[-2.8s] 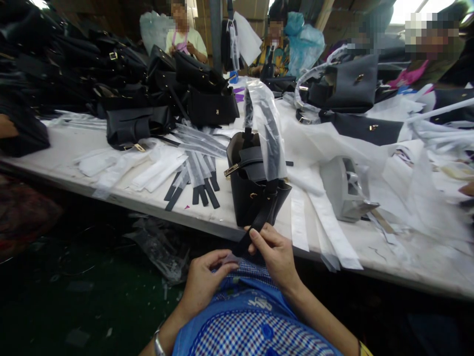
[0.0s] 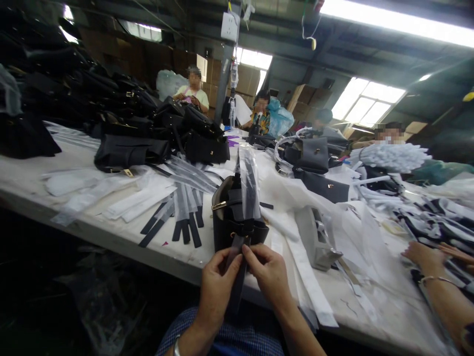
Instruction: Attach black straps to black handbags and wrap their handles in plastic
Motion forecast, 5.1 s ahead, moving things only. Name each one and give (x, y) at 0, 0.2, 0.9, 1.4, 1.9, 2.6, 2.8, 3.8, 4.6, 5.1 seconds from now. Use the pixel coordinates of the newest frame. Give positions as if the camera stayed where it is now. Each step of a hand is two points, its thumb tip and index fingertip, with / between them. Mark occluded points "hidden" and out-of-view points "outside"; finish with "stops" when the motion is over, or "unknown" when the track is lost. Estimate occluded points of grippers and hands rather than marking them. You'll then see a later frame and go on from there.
black handbag with plastic-wrapped handle: (237, 216) (238, 216) (240, 222) (240, 222) (236, 234) (234, 236) (233, 235) (239, 226) stops
clear plastic strap sleeve: (237, 271) (240, 268) (244, 263) (242, 266) (237, 275) (235, 276) (234, 276) (240, 271) (242, 269) (243, 266)
small piece of clear tape: hidden hidden hidden hidden hidden (362, 267) (357, 283) (248, 277) (242, 273) (242, 273)
left hand: (212, 260)/(211, 255) (211, 265)/(214, 260) (205, 289)/(216, 276) (217, 268)/(213, 267) (210, 274)/(198, 266) (209, 275)/(197, 268) (206, 276)/(196, 267) (211, 277)/(210, 274) (216, 279)/(211, 299) (216, 275)/(214, 283)
right hand: (216, 253)/(214, 265) (215, 254)/(214, 269) (220, 250)/(218, 275) (216, 253)/(216, 274) (309, 239)/(308, 243) (328, 254)/(321, 256) (315, 268)/(313, 272) (220, 273)/(214, 277) (205, 269)/(205, 270) (204, 301)/(198, 270)

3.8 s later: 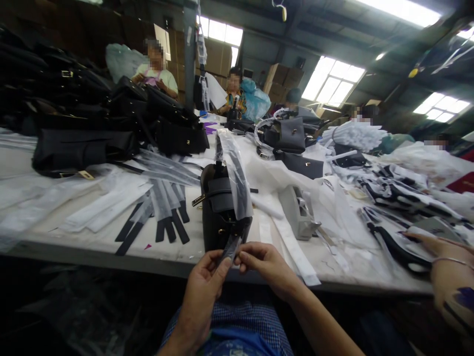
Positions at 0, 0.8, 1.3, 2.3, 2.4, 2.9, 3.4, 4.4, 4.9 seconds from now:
black handbag with plastic-wrapped handle: (224, 210) (223, 207) (224, 207) (226, 215) (226, 218) (226, 211) (226, 196) (226, 204) (231, 208)
clear plastic strap sleeve: (229, 253) (231, 251) (232, 248) (232, 266) (233, 275) (245, 262) hidden hidden hidden
left hand: (201, 264)/(201, 261) (207, 266)/(204, 284) (206, 261)/(206, 268) (206, 260)/(210, 254) (201, 256)/(214, 253) (206, 254)/(206, 246) (162, 236)/(156, 221) (115, 220)/(120, 216) (84, 193)/(76, 199)
right hand: (210, 259)/(205, 263) (195, 258)/(195, 259) (197, 289)/(188, 260) (204, 150)/(194, 157) (201, 139)/(193, 155) (196, 112)/(203, 129) (220, 89)/(216, 99) (197, 248)/(192, 253) unknown

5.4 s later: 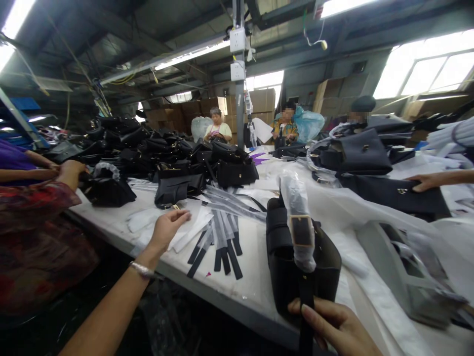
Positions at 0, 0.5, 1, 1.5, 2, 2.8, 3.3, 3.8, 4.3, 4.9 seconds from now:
black handbag with plastic-wrapped handle: (302, 259) (318, 264) (317, 266) (305, 263) (305, 262) (312, 254) (310, 252) (312, 255) (314, 260) (316, 272)
clear plastic strap sleeve: (185, 220) (282, 338) (273, 340) (262, 353) outside (312, 333) (319, 331) (317, 303) (308, 327) (305, 323)
left hand: (161, 219)/(160, 218) (254, 327)/(253, 324) (243, 352)/(236, 352) outside (246, 338)/(249, 333) (273, 299)/(270, 292) (273, 310)/(275, 300) (277, 335)/(292, 321) (278, 314)/(279, 315) (277, 330)/(267, 318)
right hand: (273, 311)/(263, 314) (270, 317)/(259, 317) (284, 311)/(269, 305) (276, 298)/(264, 289) (265, 303)/(253, 297) (277, 291)/(282, 318) (276, 281)/(288, 319) (276, 290)/(285, 325) (275, 287)/(280, 320) (404, 270)/(405, 284)

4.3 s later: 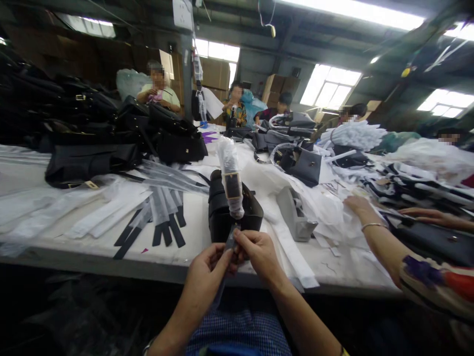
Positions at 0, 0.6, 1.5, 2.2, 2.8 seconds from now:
black handbag with plastic-wrapped handle: (233, 210) (234, 220) (233, 222) (234, 216) (234, 217)
clear plastic strap sleeve: (226, 259) (227, 257) (228, 259) (233, 257) (238, 261)
small piece of clear tape: hidden hidden (298, 250) (240, 260) (239, 265)
left hand: (204, 253)/(206, 255) (204, 266)/(198, 262) (207, 267)/(201, 262) (204, 267)/(207, 275) (212, 267)/(211, 292)
right hand: (204, 235)/(206, 258) (279, 212)/(278, 220) (269, 245)/(266, 248) (211, 260)/(205, 267) (206, 259)/(204, 264)

